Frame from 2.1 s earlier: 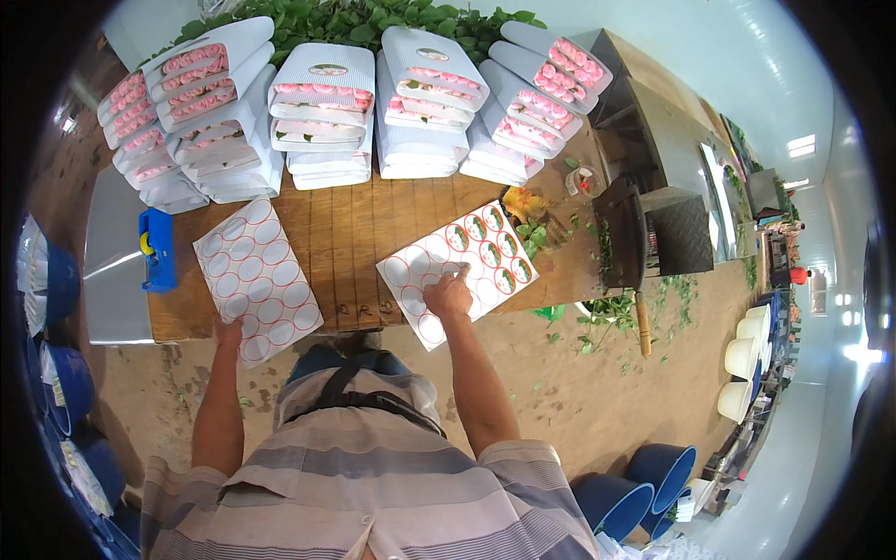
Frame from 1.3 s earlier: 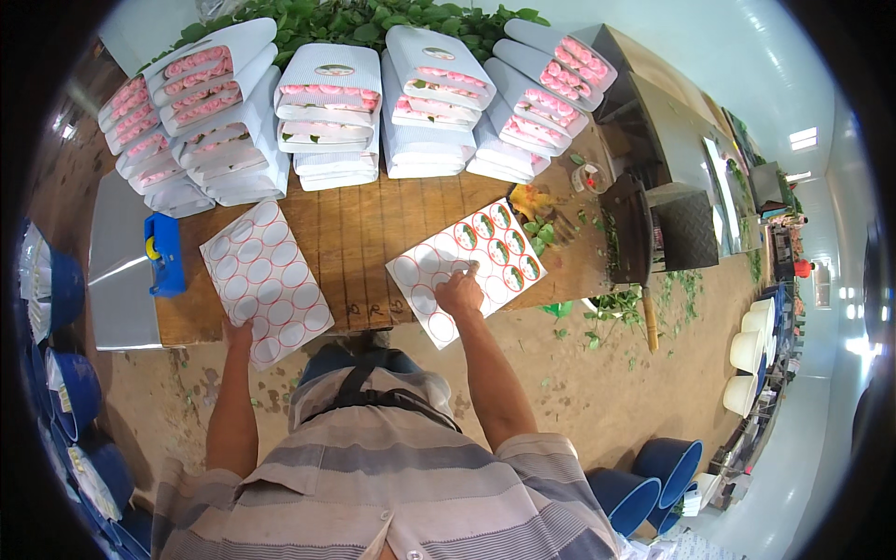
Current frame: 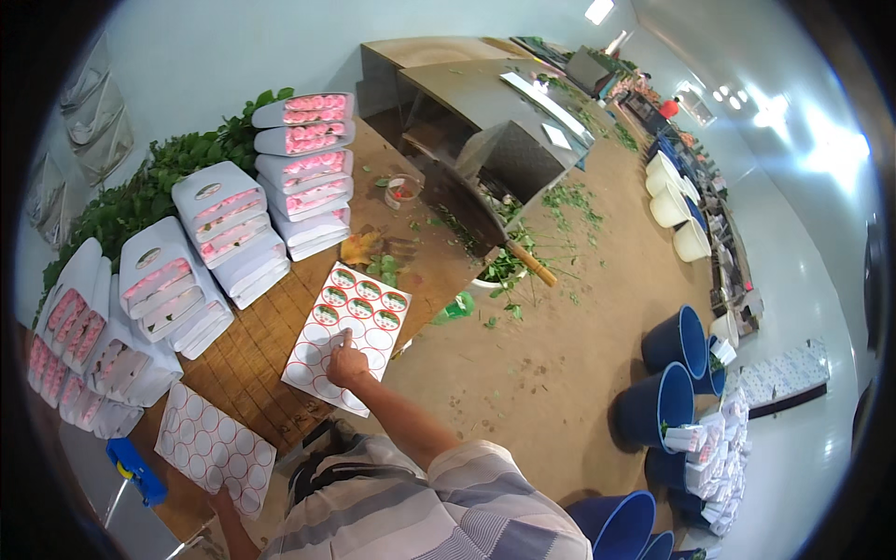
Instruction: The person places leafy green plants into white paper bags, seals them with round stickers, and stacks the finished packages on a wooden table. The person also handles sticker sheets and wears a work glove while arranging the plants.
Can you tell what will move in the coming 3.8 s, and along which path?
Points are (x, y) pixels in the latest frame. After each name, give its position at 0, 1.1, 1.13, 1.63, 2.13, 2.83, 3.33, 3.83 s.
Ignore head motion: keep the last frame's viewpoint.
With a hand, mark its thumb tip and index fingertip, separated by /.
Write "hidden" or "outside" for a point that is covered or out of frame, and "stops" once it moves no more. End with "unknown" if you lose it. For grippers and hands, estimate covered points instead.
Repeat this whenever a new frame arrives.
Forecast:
empty sticker sheet with red ovals: (214, 448) (212, 446) (212, 446) (211, 446) (208, 445) (234, 453) (226, 511) (287, 540)
sticker sheet with green labels: (347, 337) (345, 337) (346, 337) (344, 337) (351, 362) (422, 360) (284, 477) (449, 514)
left hand: (223, 481)/(204, 473) (219, 481)/(203, 472) (219, 482)/(202, 473) (218, 482)/(204, 476) (218, 483)/(205, 476) (227, 493)/(221, 478) (227, 544)/(221, 534) outside/(266, 556)
right hand: (336, 366)/(341, 354) (331, 360)/(337, 343) (331, 357)/(337, 341) (366, 369)/(383, 374) (375, 373)/(375, 378) (443, 384)/(444, 378) (314, 474)/(324, 467) (470, 526)/(469, 525)

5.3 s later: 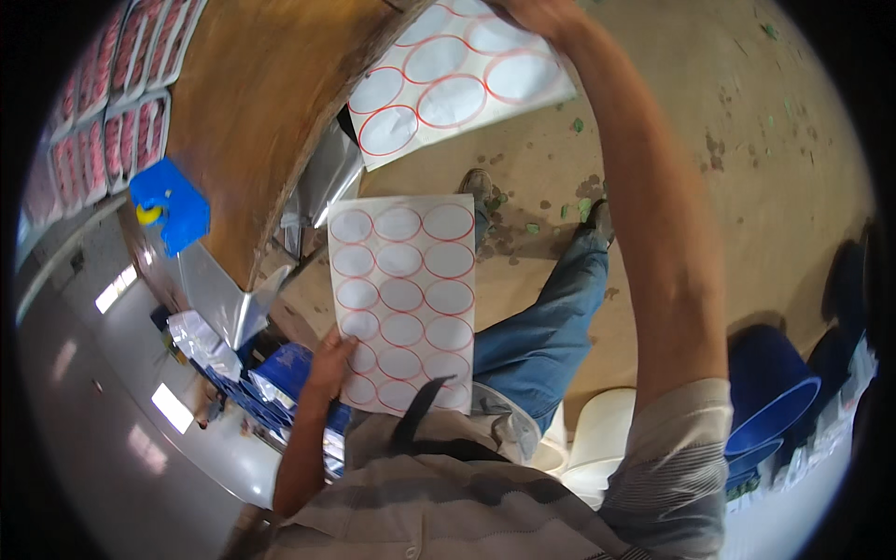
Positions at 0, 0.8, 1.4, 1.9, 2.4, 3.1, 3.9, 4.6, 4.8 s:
empty sticker sheet with red ovals: (403, 301) (405, 292) (409, 290) (408, 290) (416, 260) (436, 114) (440, 44) stops
sticker sheet with green labels: (455, 77) (423, 68) (468, 31) (449, 37) (428, 45) hidden hidden hidden hidden
left hand: (355, 340)/(357, 320) (364, 345)/(369, 325) (364, 342)/(368, 323) (359, 342)/(362, 320) (350, 317)/(356, 294) (420, 139)/(408, 131) (428, 239)/(424, 226) (516, 225)/(511, 218) (539, 220)/(534, 212)
right hand: outside (394, 34)/outside (406, 70)/(405, 64) (421, 52)/(426, 37) (430, 10)/(433, 11) (489, 28)/(488, 4) (582, 337)/(588, 341) (677, 331)/(671, 322) (656, 344)/(650, 338)

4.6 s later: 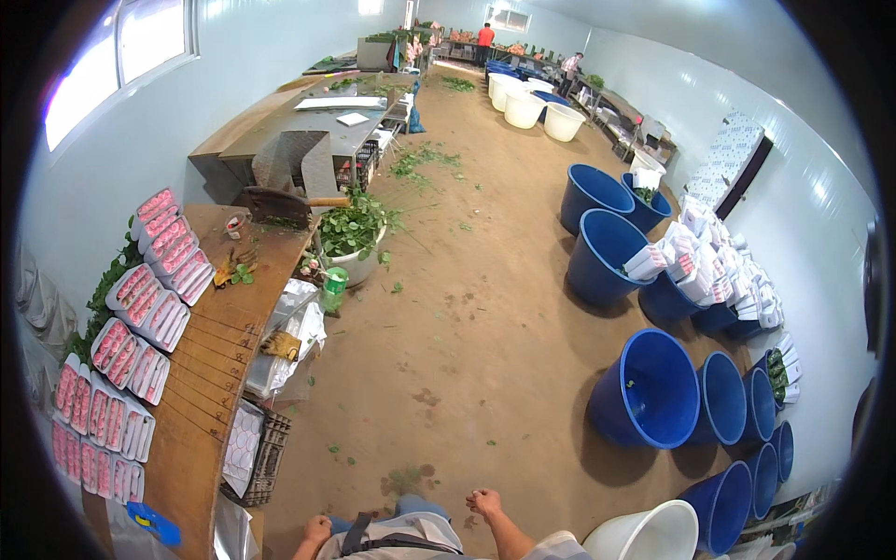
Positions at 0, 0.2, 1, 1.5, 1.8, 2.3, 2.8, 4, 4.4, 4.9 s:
small green leaf sprig: (244, 273) (244, 273) (244, 273) (244, 273) (244, 273) (260, 301) (296, 212) hidden hidden hidden
left hand: (328, 521)/(326, 521) (331, 511)/(329, 511) outside outside (326, 538)/(332, 539) (300, 483)/(307, 488) (290, 470)/(294, 471) (279, 423)/(286, 425) (343, 449)/(348, 452) (422, 450)/(427, 450)
right hand: (471, 495)/(468, 496) (488, 512)/(485, 514) (457, 484)/(459, 489) (348, 398)/(354, 396) (252, 292)/(261, 283) (270, 295)/(277, 299) (308, 216)/(312, 217) (290, 284)/(293, 288) (275, 282)/(276, 286) (265, 353)/(268, 356)

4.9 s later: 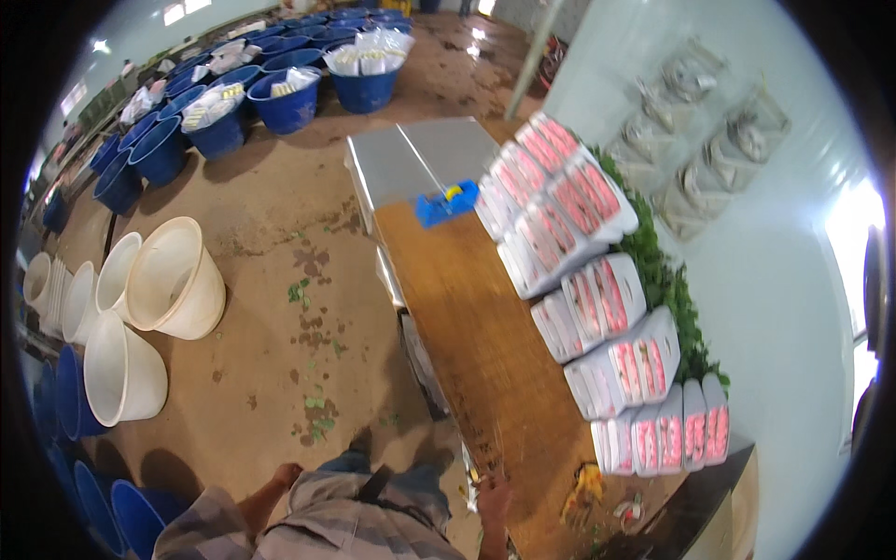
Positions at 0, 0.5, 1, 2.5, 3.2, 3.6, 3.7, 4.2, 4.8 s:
yellow work glove: (584, 493) (584, 493) (584, 493) (584, 493) (584, 493) (584, 493) (588, 486) (582, 497) (525, 449)
left hand: (305, 475)/(303, 475) (272, 462)/(275, 469) (295, 396)/(297, 400) (421, 246)/(413, 221) (410, 223)/(398, 204) (398, 276)/(394, 257) (400, 299)/(399, 281) (515, 427)/(515, 420) (504, 429)/(501, 420)
right hand: (484, 477)/(482, 475) (391, 442)/(388, 439) (418, 381)/(418, 377) (423, 410)/(421, 409) (419, 420)/(420, 422) (568, 498)/(561, 499) (593, 499)/(583, 501) (582, 512)/(576, 512) (548, 462)/(541, 457)

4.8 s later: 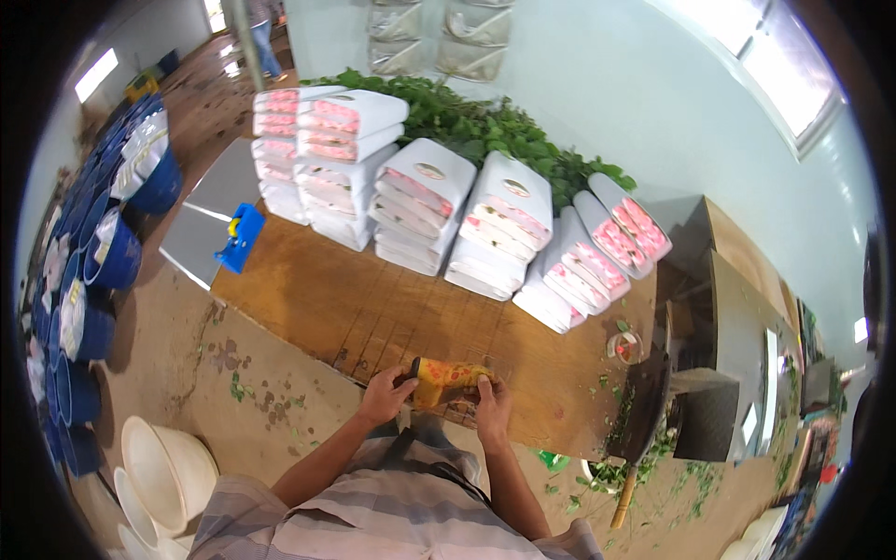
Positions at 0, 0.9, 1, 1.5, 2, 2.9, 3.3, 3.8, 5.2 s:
yellow work glove: (449, 384) (414, 409) (409, 409) (407, 365) (400, 365) (376, 342) (375, 361) (371, 370) hidden
left hand: (414, 381)/(411, 374) (426, 396)/(423, 397) (421, 396)/(416, 395) (396, 379)/(404, 375) (374, 362)/(388, 358) (397, 325)/(415, 308) (400, 335)/(417, 319) (403, 340)/(420, 326) (512, 245)/(516, 236)
right hand: (483, 377)/(475, 375) (429, 402)/(428, 396) (438, 396)/(434, 392) (401, 376)/(407, 373) (375, 381)/(377, 376) (373, 387)/(384, 383) (365, 394)/(384, 393) (365, 408)/(383, 406) (632, 335)/(615, 332)

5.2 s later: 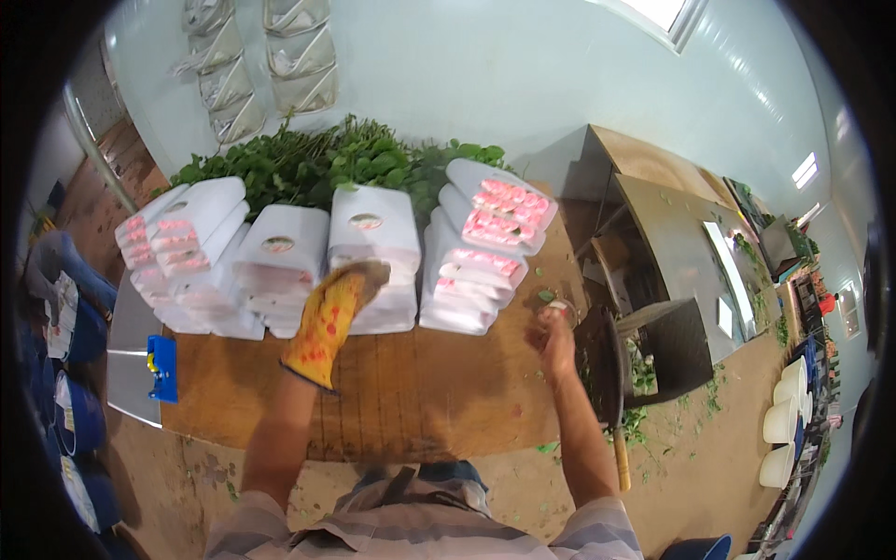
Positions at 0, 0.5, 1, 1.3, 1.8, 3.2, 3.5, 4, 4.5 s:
pair of paper-wrapped pink rose bouquets: (497, 206) (486, 210) (481, 177) (458, 234) (329, 434) (320, 415) stops
bent green rose stem: hidden hidden hidden hidden hidden (411, 206) (411, 195) (453, 241) (461, 236)
left hand: (377, 287)/(382, 272) (451, 166)/(442, 190) (437, 136)/(424, 141) (355, 188)/(365, 164) (289, 385)/(305, 326) (390, 233)/(391, 213) (394, 232)/(395, 224) (433, 285)/(437, 262) (432, 272)/(432, 254)
right hand: (552, 311)/(535, 313) (527, 193)/(494, 199) (529, 173)/(515, 164) (524, 252)/(537, 202) (352, 470)/(401, 426) (411, 223)/(420, 194) (420, 261)/(419, 250) (544, 249)/(553, 234) (490, 446)/(486, 444)

